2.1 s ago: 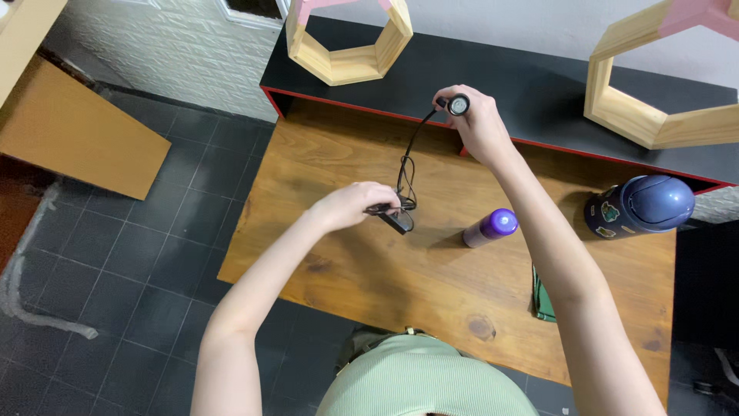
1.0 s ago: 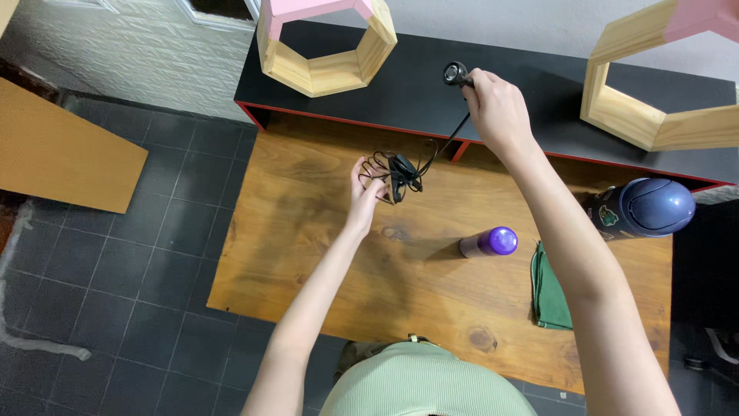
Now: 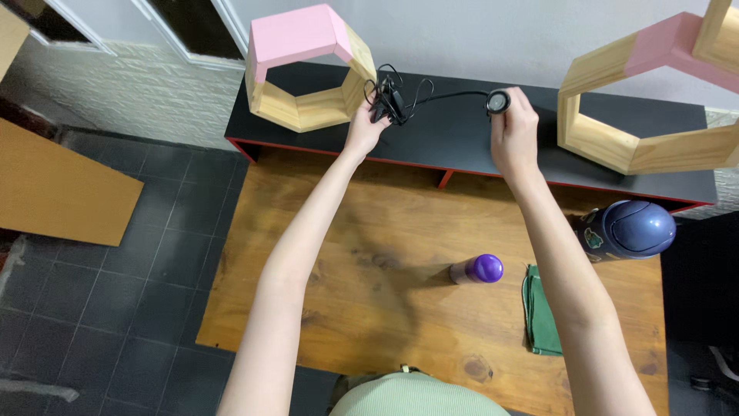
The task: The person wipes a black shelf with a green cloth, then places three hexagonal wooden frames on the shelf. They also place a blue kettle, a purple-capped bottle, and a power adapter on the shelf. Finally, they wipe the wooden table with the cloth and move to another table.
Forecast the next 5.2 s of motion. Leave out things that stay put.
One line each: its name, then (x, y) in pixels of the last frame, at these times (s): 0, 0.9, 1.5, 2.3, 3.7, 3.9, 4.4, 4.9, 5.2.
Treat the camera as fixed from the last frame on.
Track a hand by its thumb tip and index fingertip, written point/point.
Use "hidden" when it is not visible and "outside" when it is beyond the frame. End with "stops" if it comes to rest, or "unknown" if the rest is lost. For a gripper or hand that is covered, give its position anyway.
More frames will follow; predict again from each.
black gooseneck clip lamp with cord: (416, 102) (416, 115) (413, 112) (409, 112) (414, 127) stops
folded green cloth: (540, 313) (540, 313) (540, 313) (540, 313) (540, 313) (540, 313) (540, 313) (560, 307) (533, 332)
left hand: (396, 116)/(382, 86) (392, 129)/(382, 104) (391, 127)/(386, 101) (394, 127)/(387, 102) (367, 159)/(355, 140) (375, 198)/(366, 183) (428, 306)/(432, 292) (458, 300)/(447, 274) (492, 291)/(470, 252)
right hand: (497, 99)/(492, 109) (472, 132)/(459, 121) (455, 140)/(445, 128) (441, 137)/(434, 121) (480, 151)/(467, 142) (518, 191)/(505, 180) (556, 314)/(553, 303) (533, 296)/(554, 282) (506, 332)/(520, 309)

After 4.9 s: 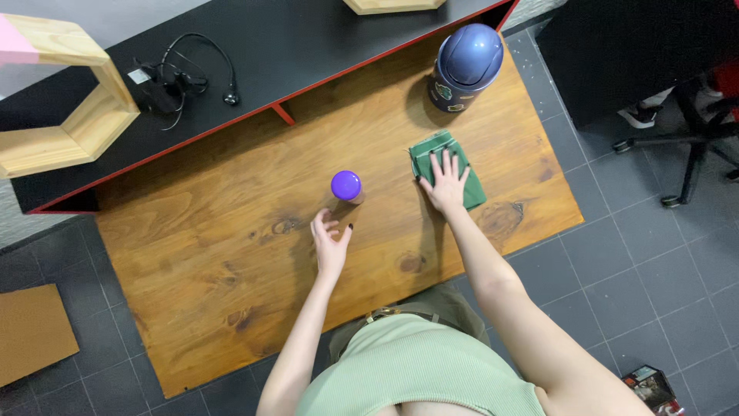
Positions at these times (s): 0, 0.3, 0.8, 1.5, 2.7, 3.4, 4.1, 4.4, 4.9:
purple spray can: (346, 190) (347, 190) (342, 192) (325, 261) (230, 368) (173, 402) outside outside (207, 404)
folded green cloth: (447, 172) (436, 208) (499, 187) (429, 223) (364, 252) (233, 264) (239, 200) (168, 298) (288, 293)
left hand: (348, 226)/(325, 210) (368, 202)/(328, 179) (367, 193)/(341, 182) (346, 256)/(321, 246) (246, 357)/(217, 358) (186, 390)/(154, 399) (173, 411)/outside outside (222, 396)/(194, 396)
right hand: (419, 178)/(430, 154) (411, 223)/(414, 197) (474, 193)/(485, 169) (413, 249)/(404, 224) (361, 279)/(341, 262) (229, 292)/(211, 271) (222, 218)/(221, 191) (170, 324)/(143, 310) (286, 318)/(266, 302)

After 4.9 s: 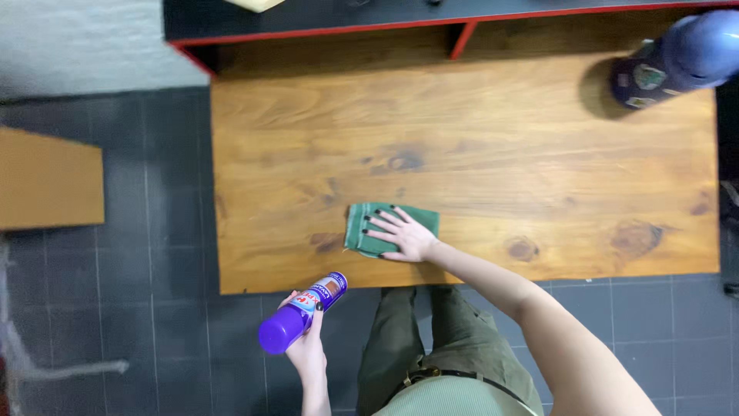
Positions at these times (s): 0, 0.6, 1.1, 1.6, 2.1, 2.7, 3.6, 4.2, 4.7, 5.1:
purple spray can: (303, 311) (410, 296) (447, 304) (433, 327) (401, 389) outside outside outside outside outside
folded green cloth: (391, 232) (604, 181) (609, 222) (507, 225) (450, 249) (357, 291) outside outside outside outside
left hand: (320, 309)/(291, 298) (432, 296)/(407, 279) (470, 306)/(443, 287) (457, 328)/(426, 313) (420, 384)/(387, 379) outside outside outside outside outside
right hand: (382, 257)/(366, 233) (580, 182)/(596, 157) (590, 217)/(611, 197) (487, 235)/(487, 210) (434, 264)/(425, 243) (340, 304)/(336, 290) outside outside outside outside

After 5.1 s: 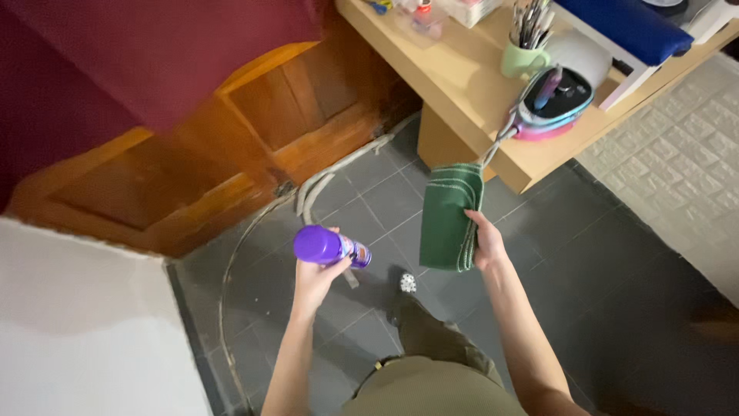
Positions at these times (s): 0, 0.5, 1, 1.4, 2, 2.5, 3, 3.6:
purple spray can: (330, 247) (383, 81) (428, 14) (446, 10) outside outside stops
folded green cloth: (450, 217) (461, 117) (460, 91) (465, 78) (464, 55) (469, 56) (474, 51) (474, 51)
left hand: (351, 260)/(337, 232) (401, 95)/(392, 73) (438, 22)/(433, 6) (448, 17)/outside outside (450, 7)/outside outside (434, 58)/(439, 47)
right hand: (459, 212)/(453, 210) (473, 103)/(465, 111) (472, 77)/(468, 84) (474, 58)/(477, 71) (466, 56)/(483, 34) (434, 71)/(448, 54) (441, 61)/(455, 45) (464, 103)/(467, 95)

